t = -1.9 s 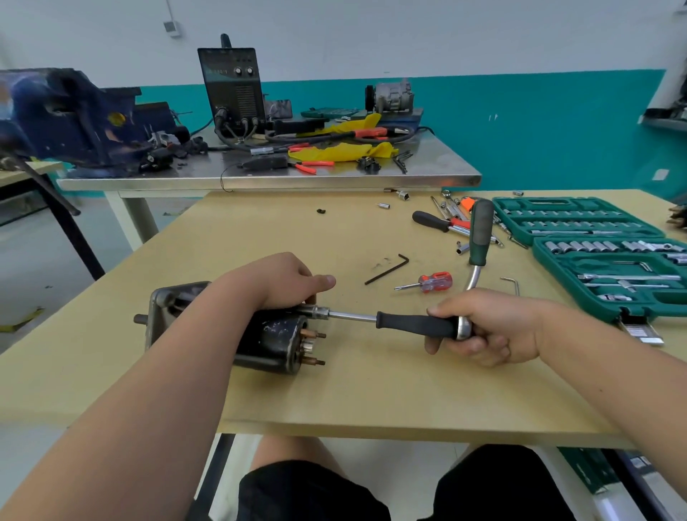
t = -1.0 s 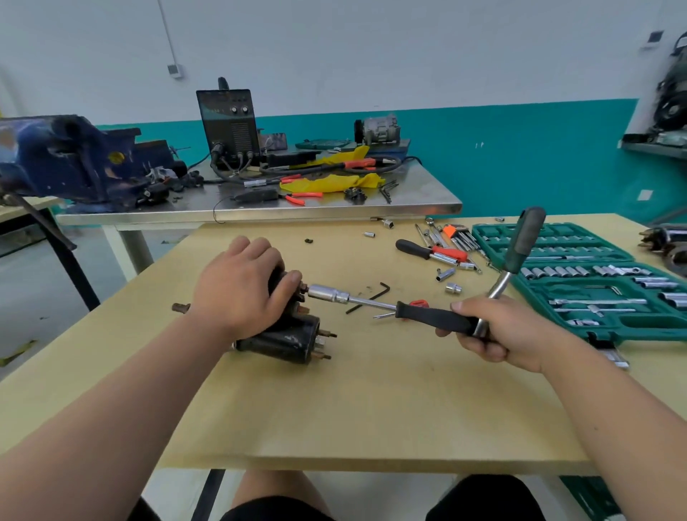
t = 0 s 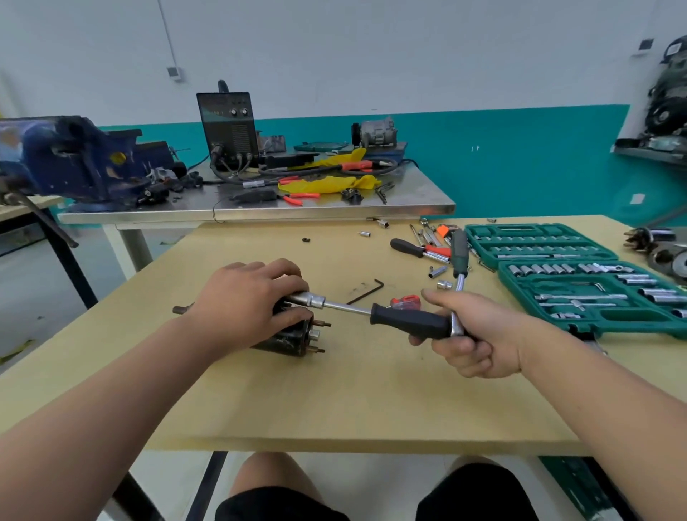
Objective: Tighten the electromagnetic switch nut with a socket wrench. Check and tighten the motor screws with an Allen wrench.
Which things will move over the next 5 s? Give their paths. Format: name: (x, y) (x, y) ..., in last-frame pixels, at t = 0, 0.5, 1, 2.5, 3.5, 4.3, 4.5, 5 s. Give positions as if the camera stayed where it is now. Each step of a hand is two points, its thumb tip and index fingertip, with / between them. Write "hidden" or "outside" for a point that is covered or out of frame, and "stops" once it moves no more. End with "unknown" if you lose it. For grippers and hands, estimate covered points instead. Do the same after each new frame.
black and silver starter motor: (254, 325) (256, 324) (253, 322) (215, 317) (243, 313) (302, 265) (315, 253) (334, 247)
green-handled ratchet wrench: (459, 277) (466, 275) (472, 360) hidden (442, 275) stops
black-handled socket driver: (376, 314) (374, 315) (373, 307) (394, 270) (391, 264) stops
small dark screw: hidden hidden hidden (259, 314) (325, 271) hidden hidden hidden
left hand: (308, 311)/(303, 293) (314, 302)/(306, 292) (314, 298)/(304, 286) (215, 265)/(207, 253) (244, 264)/(203, 236) (344, 304)/(267, 249) (353, 280)/(276, 228) (369, 268)/(305, 213)
right hand: (423, 290)/(414, 342) (421, 288)/(408, 329) (417, 306)/(400, 306) (411, 272)/(425, 287) (325, 280)/(314, 258) (291, 280)/(280, 274) (306, 255)/(298, 252) (333, 238)/(326, 236)

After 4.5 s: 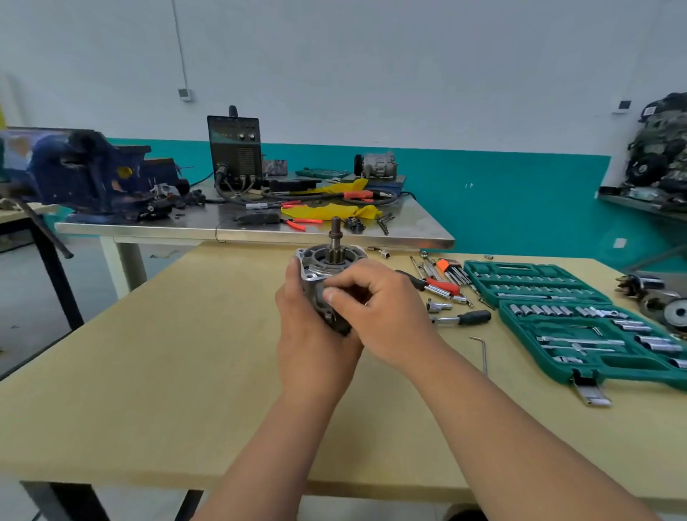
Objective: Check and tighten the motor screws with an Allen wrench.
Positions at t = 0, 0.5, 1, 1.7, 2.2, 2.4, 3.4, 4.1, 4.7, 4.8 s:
black and silver starter motor: (332, 285) (348, 280) (367, 275) (363, 273) (351, 274) (349, 274) (345, 274) (345, 275) (342, 270) (342, 269)
silver Allen key: (484, 354) (484, 354) (484, 354) (484, 354) (470, 347) (468, 327) (380, 220) (367, 229) (372, 217) (370, 217)
left hand: (366, 314)/(297, 259) (381, 302)/(323, 245) (399, 296)/(356, 252) (387, 286)/(343, 250) (370, 283)/(358, 264) (363, 274)/(363, 269) (377, 280)/(372, 262) (379, 270)/(373, 265) (366, 258)/(372, 257) (370, 260)/(366, 259)
right hand: (325, 288)/(317, 284) (351, 271)/(347, 270) (372, 267)/(368, 269) (441, 265)/(432, 262) (471, 352)/(486, 363) (454, 323)/(446, 324) (369, 231)/(365, 231) (351, 240)/(363, 247) (358, 220)/(359, 236) (352, 221)/(366, 239)

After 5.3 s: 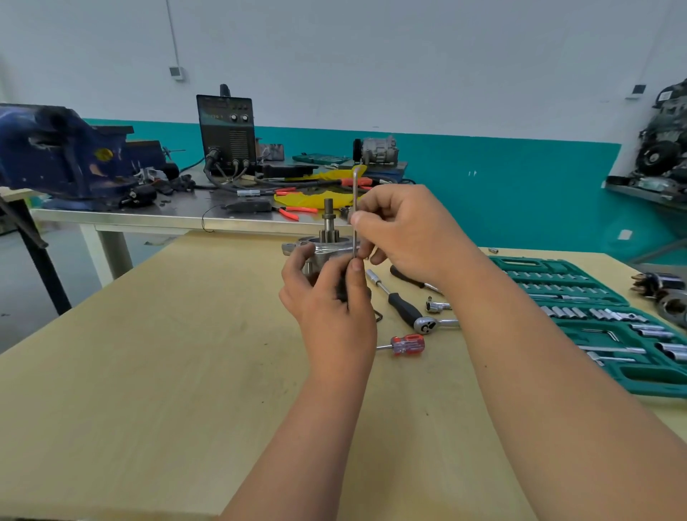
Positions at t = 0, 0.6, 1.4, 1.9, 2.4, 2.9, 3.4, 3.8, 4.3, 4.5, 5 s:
black and silver starter motor: (330, 272) (330, 271) (330, 273) (337, 276) (335, 275) (334, 276) (330, 276) (340, 276) (356, 280) (363, 281) (363, 279)
silver Allen key: (354, 215) (365, 220) (361, 218) (347, 228) hidden hidden hidden hidden hidden hidden hidden
small dark screw: hidden hidden hidden hidden (349, 282) (348, 277) (338, 277) (344, 275) (354, 275) (366, 278) (368, 283)
left hand: (357, 262)/(364, 259) (359, 264)/(362, 265) (363, 262)/(358, 261) (372, 274)/(346, 260) (366, 283)/(313, 242) (366, 284)/(312, 245) (361, 282)/(311, 240) (369, 287)/(319, 237) (385, 293)/(336, 240) (388, 301)/(345, 243) (387, 303)/(352, 238)
right hand: (348, 213)/(349, 227) (350, 206)/(345, 224) (337, 212)/(369, 235) (331, 221)/(344, 241) (365, 244)/(340, 254) (342, 259)/(336, 268) (333, 262)/(324, 269) (334, 257)/(348, 274) (349, 262)/(351, 277) (361, 264)/(360, 277) (368, 271)/(358, 278)

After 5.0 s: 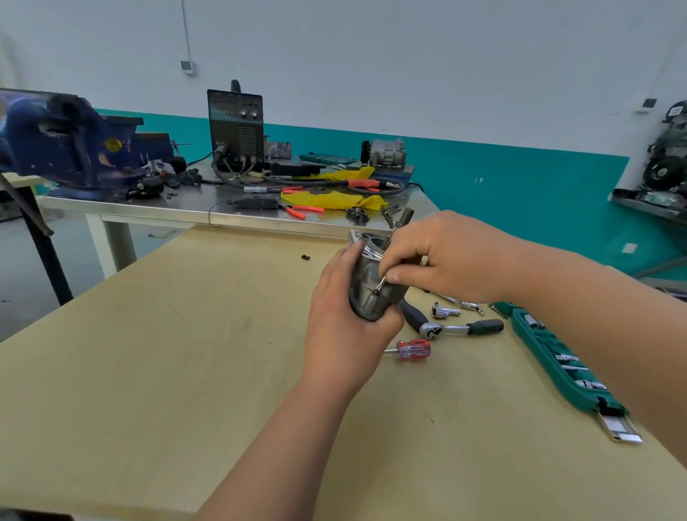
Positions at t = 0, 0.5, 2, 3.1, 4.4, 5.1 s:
silver Allen key: hidden hidden hidden (460, 317) hidden (433, 268)
left hand: (399, 308)/(366, 239) (391, 315)/(383, 243) (395, 310)/(374, 240) (400, 312)/(361, 245) (386, 315)/(376, 248) (396, 306)/(357, 243)
right hand: (381, 274)/(370, 281) (384, 278)/(374, 284) (376, 275)/(372, 286) (381, 272)/(396, 292) (366, 278)/(381, 289) (389, 209)/(397, 236)

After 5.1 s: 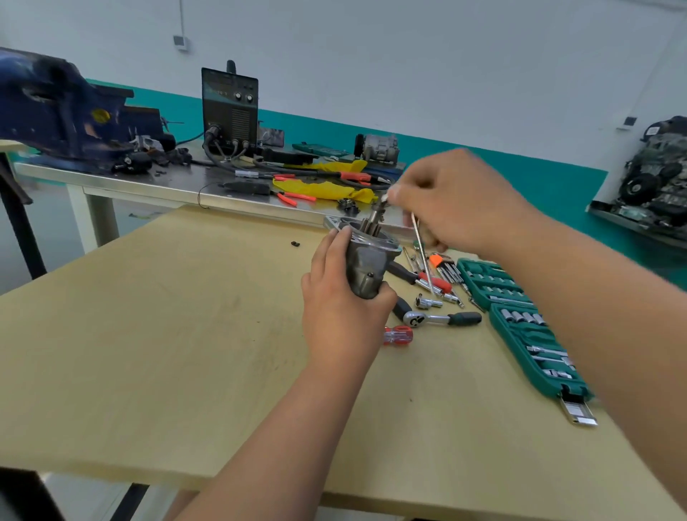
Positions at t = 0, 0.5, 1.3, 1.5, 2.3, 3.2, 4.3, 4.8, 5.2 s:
black and silver starter motor: (364, 263) (369, 261) (358, 257) (353, 255) (339, 254) (335, 259) (336, 258) (337, 264) (295, 305)
silver Allen key: (422, 252) (393, 228) (382, 219) (374, 219) (359, 213) (358, 220) (345, 220) (428, 278) (448, 352)
small dark screw: (368, 276) (374, 277) (360, 271) (353, 270) (339, 265) (338, 274) (336, 272) hidden hidden
left hand: (384, 289)/(350, 227) (390, 290)/(357, 223) (379, 283)/(342, 222) (373, 281)/(336, 220) (362, 275)/(322, 221) (362, 282)/(319, 226) (361, 279)/(319, 224) (344, 272)/(311, 215) (266, 271)/(268, 275)
right hand: (384, 194)/(391, 219) (403, 168)/(393, 179) (392, 161)/(375, 165) (391, 162)/(379, 167) (395, 161)/(362, 162) (367, 155)/(345, 168) (349, 159)/(362, 175) (424, 233)/(432, 251) (452, 314)/(449, 323)

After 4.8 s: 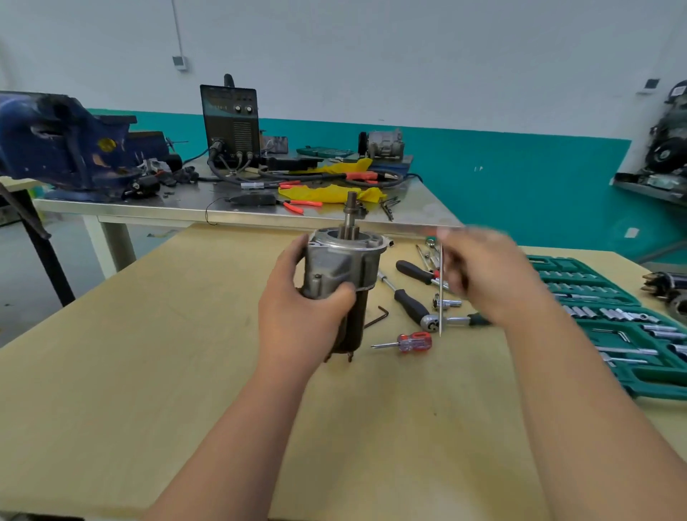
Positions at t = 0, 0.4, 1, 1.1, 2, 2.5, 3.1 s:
black and silver starter motor: (340, 281) (302, 325) (313, 340) stops
green-handled ratchet wrench: (463, 320) (463, 320) (463, 320) (463, 320) (430, 303) (513, 324) (498, 327)
black-handled socket driver: (401, 298) (401, 298) (401, 298) (401, 298) (396, 279) (452, 300) (477, 328)
silver Allen key: (441, 285) (472, 357) (462, 369) (460, 370) (460, 370) (460, 370) (460, 338)
stubby red screwdriver: (410, 343) (410, 343) (411, 339) (421, 338) (566, 332) (566, 332) (556, 348)
left hand: (351, 285)/(311, 229) (272, 289)/(274, 292) (278, 282)/(273, 282) (319, 275)/(315, 269) (413, 287)/(417, 298) (465, 314)/(464, 333) (444, 344)/(442, 351)
right hand: (434, 234)/(444, 254) (473, 316)/(471, 325) (389, 333)/(393, 327) (429, 298)/(430, 307) (409, 300)/(416, 303) (498, 289)/(495, 301) (523, 356)/(525, 361)

